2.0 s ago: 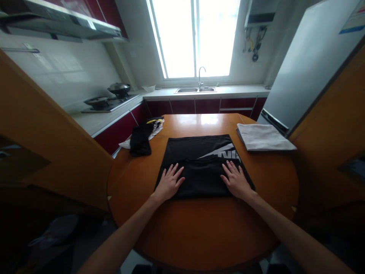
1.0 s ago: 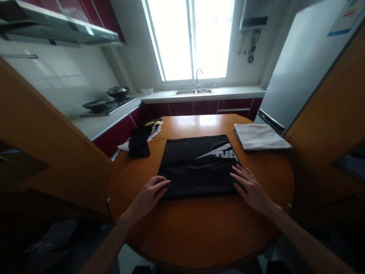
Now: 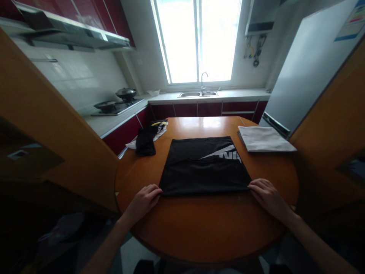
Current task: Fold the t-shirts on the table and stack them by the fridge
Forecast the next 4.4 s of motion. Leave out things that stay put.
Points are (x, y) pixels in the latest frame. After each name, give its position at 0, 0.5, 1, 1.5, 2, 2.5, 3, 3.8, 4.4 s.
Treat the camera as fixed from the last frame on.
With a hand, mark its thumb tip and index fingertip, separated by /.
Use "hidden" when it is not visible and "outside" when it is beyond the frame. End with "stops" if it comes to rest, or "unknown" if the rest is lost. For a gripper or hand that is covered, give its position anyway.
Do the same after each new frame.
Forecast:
black t-shirt with white Nike logo: (203, 165) (202, 181) stops
left hand: (158, 195)/(163, 194) (137, 206)/(142, 203) (162, 167)/(163, 168) (165, 165)/(166, 165) (204, 173)/(203, 163) (205, 174)/(203, 163) (205, 174)/(203, 163) (204, 172)/(198, 161) (190, 172)/(184, 161)
right hand: (252, 191)/(247, 189) (273, 195)/(269, 194) (239, 159)/(238, 159) (235, 158)/(234, 159) (209, 170)/(209, 161) (216, 169)/(217, 160) (222, 162)/(223, 152) (210, 170)/(211, 161) (210, 168)/(211, 159)

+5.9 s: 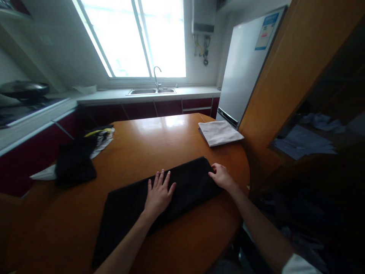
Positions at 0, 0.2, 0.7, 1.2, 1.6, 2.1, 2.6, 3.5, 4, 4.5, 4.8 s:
black t-shirt with white Nike logo: (163, 199) (162, 200) (151, 204) (148, 207) (147, 208) (138, 212) stops
right hand: (210, 172)/(210, 168) (210, 172)/(210, 170) (193, 177)/(190, 169) (179, 197)/(173, 195) (190, 198)/(189, 185) (172, 231)/(161, 215) (174, 224)/(165, 210) (158, 192)/(152, 182) (155, 193)/(158, 177) (151, 220)/(143, 205) (169, 204)/(162, 191)

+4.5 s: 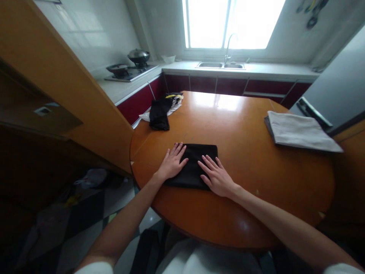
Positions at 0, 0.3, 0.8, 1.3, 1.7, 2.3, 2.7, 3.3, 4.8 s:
black t-shirt with white Nike logo: (193, 165) (193, 165) (193, 164) (195, 164) (225, 160) (335, 155) (351, 118) (301, 125) (300, 129)
left hand: (187, 159)/(186, 146) (187, 158)/(186, 146) (179, 148)/(174, 149) (184, 144)/(178, 141) (207, 144)/(207, 132) (305, 132)/(297, 120) (322, 103)/(318, 95) (284, 112)/(278, 111) (224, 132)/(224, 127)
right hand: (201, 176)/(197, 162) (218, 173)/(214, 160) (226, 167)/(220, 164) (226, 165)/(222, 163) (244, 158)/(238, 151) outside outside unknown

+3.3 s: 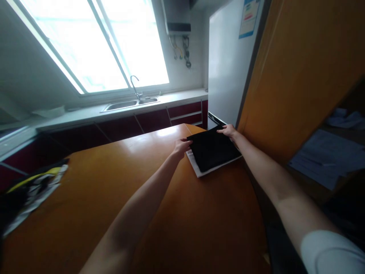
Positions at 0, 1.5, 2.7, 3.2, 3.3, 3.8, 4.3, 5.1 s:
black t-shirt with LIFE and yellow print: (23, 196) (23, 196) (16, 226) (74, 160) (124, 167) (161, 178) (173, 215) (178, 230)
left hand: (195, 141)/(191, 141) (138, 207)/(138, 195) outside (73, 202)/(87, 178) (124, 209)/(137, 194) (98, 213)/(104, 197) outside outside

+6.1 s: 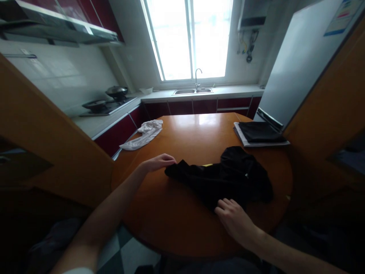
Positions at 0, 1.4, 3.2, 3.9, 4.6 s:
black t-shirt with LIFE and yellow print: (225, 180) (214, 188) (197, 155) (196, 168) (195, 174)
left hand: (176, 162)/(173, 168) (181, 220)/(190, 195) (158, 181)/(165, 179) (160, 176)/(163, 165) (177, 151)/(178, 145)
right hand: (223, 217)/(218, 220) (255, 210)/(247, 210) (232, 178)/(227, 177) (237, 182)/(236, 173) (238, 155)/(236, 154)

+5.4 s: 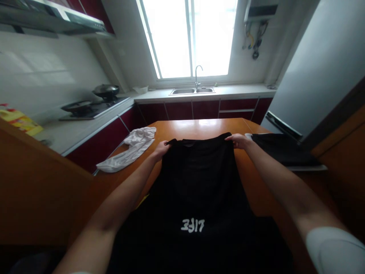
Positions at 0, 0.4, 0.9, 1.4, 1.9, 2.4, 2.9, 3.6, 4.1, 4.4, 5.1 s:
black t-shirt with LIFE and yellow print: (195, 209) (195, 196) (196, 185) (195, 185) (195, 185) (195, 188) (196, 190) (198, 205) (199, 210) stops
left hand: (175, 145)/(173, 145) (169, 135)/(168, 134) (166, 130)/(163, 129) (175, 142)/(176, 138) (152, 177)/(151, 173) (132, 196)/(131, 195) (175, 267)/(183, 249) outside outside/(209, 269) (209, 267)/(220, 244) (219, 224)/(223, 213)

